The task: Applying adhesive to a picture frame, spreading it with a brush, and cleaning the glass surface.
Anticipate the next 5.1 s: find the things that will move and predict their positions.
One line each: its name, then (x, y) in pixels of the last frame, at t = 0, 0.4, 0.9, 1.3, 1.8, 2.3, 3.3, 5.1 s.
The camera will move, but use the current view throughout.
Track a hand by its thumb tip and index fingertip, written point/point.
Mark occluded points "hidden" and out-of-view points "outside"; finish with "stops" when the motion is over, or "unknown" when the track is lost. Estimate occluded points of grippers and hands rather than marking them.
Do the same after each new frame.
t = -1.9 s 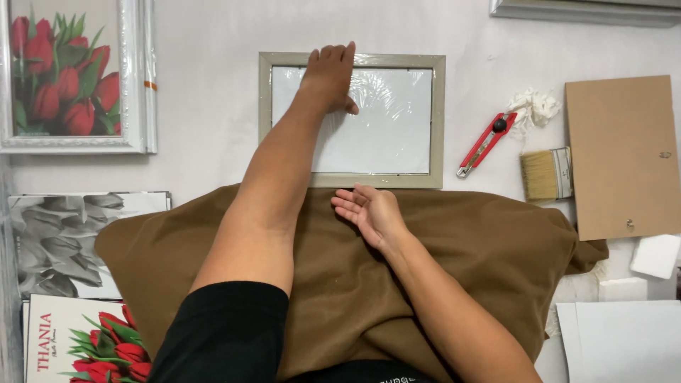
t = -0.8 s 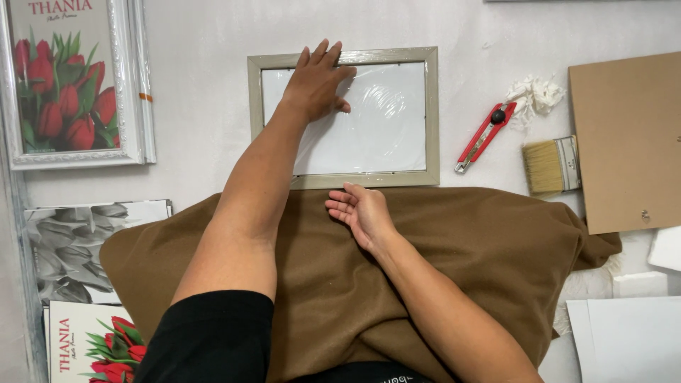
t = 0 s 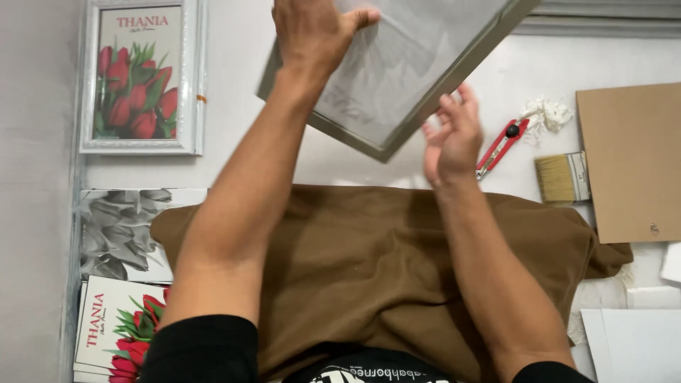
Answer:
beige picture frame: (376, 105) (385, 88) (372, 132) (363, 129) (367, 129) (364, 127) (361, 132) (361, 132)
clear plastic sheet: (382, 101) (395, 79) (384, 130) (376, 130) (376, 124) (376, 118) (377, 120) (373, 86)
white paper sheet: (377, 106) (385, 88) (372, 132) (363, 129) (367, 129) (364, 127) (360, 132) (360, 132)
right hand: (444, 106)/(448, 77) (371, 44)/(382, 2) (365, 96)/(371, 65) (383, 124)/(390, 89) (429, 160)/(451, 151) (416, 163)/(440, 147) (429, 139)/(442, 135) (430, 50)/(435, 60)

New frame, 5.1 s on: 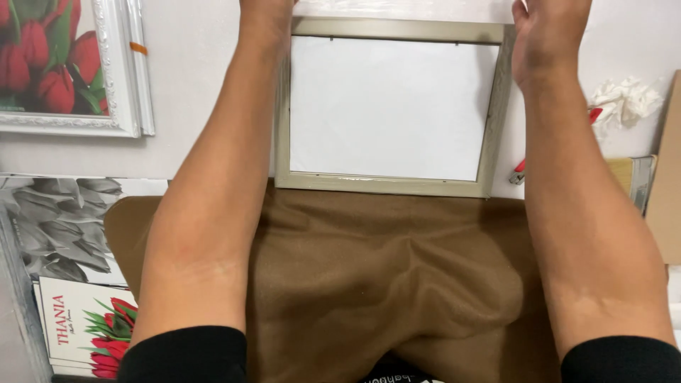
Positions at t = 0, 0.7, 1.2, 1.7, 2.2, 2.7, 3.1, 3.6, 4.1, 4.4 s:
beige picture frame: (392, 107) (403, 19) (384, 42) stops
clear plastic sheet: (399, 9) outside stops
white paper sheet: (390, 109) (390, 109) (399, 39) (396, 38) (394, 42) (411, 81) (454, 88) outside (674, 355) outside
left hand: (318, 17)/(320, 10) (322, 85)/(298, 53) (349, 104)/(307, 63) (315, 73)/(318, 46) (321, 91)/(325, 75) (330, 104)/(328, 88) (325, 98)/(316, 99) outside (632, 286)/(634, 278) outside
right hand: outside (457, 106)/(492, 65) (435, 115)/(473, 73) (453, 103)/(491, 73) (428, 60)/(413, 60) (454, 83)/(445, 85) (516, 129)/(500, 126) outside outside outside

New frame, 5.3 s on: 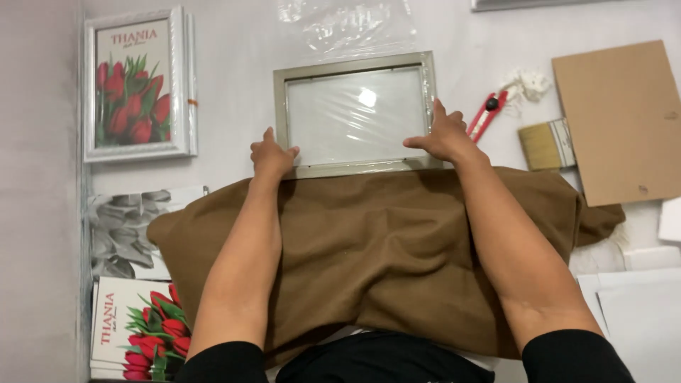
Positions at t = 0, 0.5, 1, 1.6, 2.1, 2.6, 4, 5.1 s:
beige picture frame: (356, 116) (358, 119) (360, 117) (348, 131) stops
wide paintbrush with orange-tipped handle: (561, 143) (561, 143) (561, 143) (545, 147) (497, 144) (451, 137) (407, 93) (308, 170)
left hand: (298, 149)/(272, 130) (299, 152)/(274, 131) (300, 156)/(277, 129) (527, 149)/(517, 131) (487, 144)/(475, 149) (418, 142)/(407, 141) (305, 111)/(312, 111) (218, 126)/(215, 133)
right hand: (405, 144)/(437, 103) (406, 138)/(437, 107) (410, 137)/(441, 105) (565, 166)/(584, 156) (592, 172)/(603, 140) (468, 119)/(463, 105) (392, 85)/(398, 68) (289, 175)/(287, 157)

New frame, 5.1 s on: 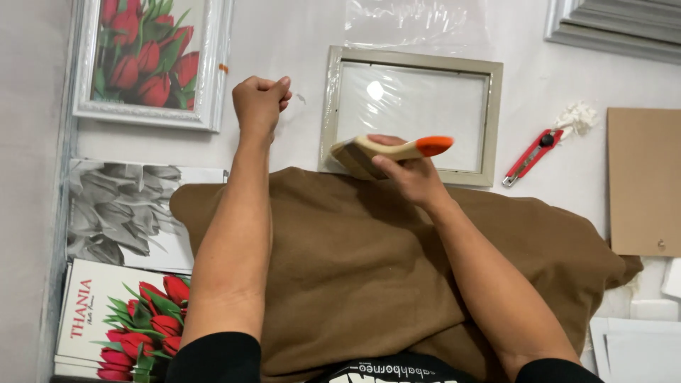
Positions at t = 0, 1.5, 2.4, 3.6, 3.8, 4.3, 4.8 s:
wide paintbrush with orange-tipped handle: (372, 154) (425, 87) (470, 116) (387, 158) (462, 156) (512, 102) (503, 149)
left hand: (286, 83)/(280, 91) (324, 147)/(318, 139) (323, 162)/(320, 149) stops
right hand: (374, 160)/(371, 138) (425, 90)/(438, 64) (481, 132)/(475, 111) (386, 159)/(394, 139) (462, 159)/(472, 142) (513, 108)/(529, 81) (502, 155)/(504, 130)

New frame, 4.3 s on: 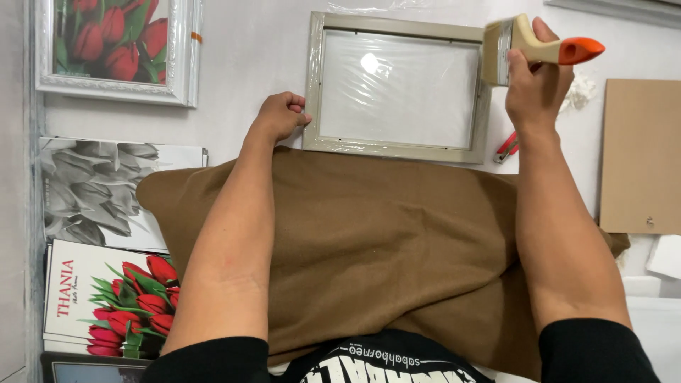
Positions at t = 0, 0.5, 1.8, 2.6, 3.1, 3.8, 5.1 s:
wide paintbrush with orange-tipped handle: (514, 49) (500, 105) (321, 121) (536, 120) (414, 8) (564, 35) (516, 93)
right hand: (515, 56)/(535, 23) (499, 112)/(503, 83) (325, 132)/(305, 115) (533, 126)/(539, 96) (410, 7)/outside (554, 42)/(571, 8) (505, 102)/(520, 73)

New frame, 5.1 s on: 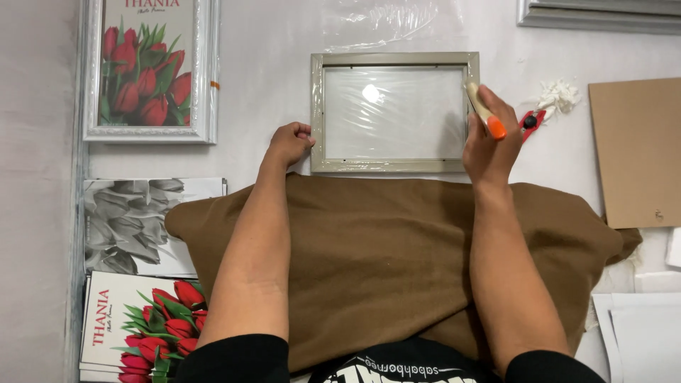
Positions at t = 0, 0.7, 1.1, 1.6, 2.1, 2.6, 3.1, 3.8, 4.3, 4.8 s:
wide paintbrush with orange-tipped handle: (479, 106) (443, 174) (422, 84) (382, 166) (319, 90) (380, 160) (508, 68) (361, 47) (478, 64) (548, 61)
left hand: (314, 144)/(311, 135) (316, 145)/(313, 137) (315, 145)/(311, 138) (315, 147)/(314, 140) (313, 148)/(312, 142) (310, 139)/(306, 130) (422, 170)/(424, 166) (422, 180)/(419, 168) (420, 178)/(421, 157) (416, 179)/(425, 154)
right hand: (472, 115)/(478, 90) (450, 190)/(439, 173) (419, 99)/(414, 80) (393, 175)/(379, 163) (324, 107)/(312, 93) (382, 161)/(378, 143) (527, 65)/(530, 48) (374, 38)/(376, 21) (489, 58)/(490, 46) (581, 52)/(595, 43)

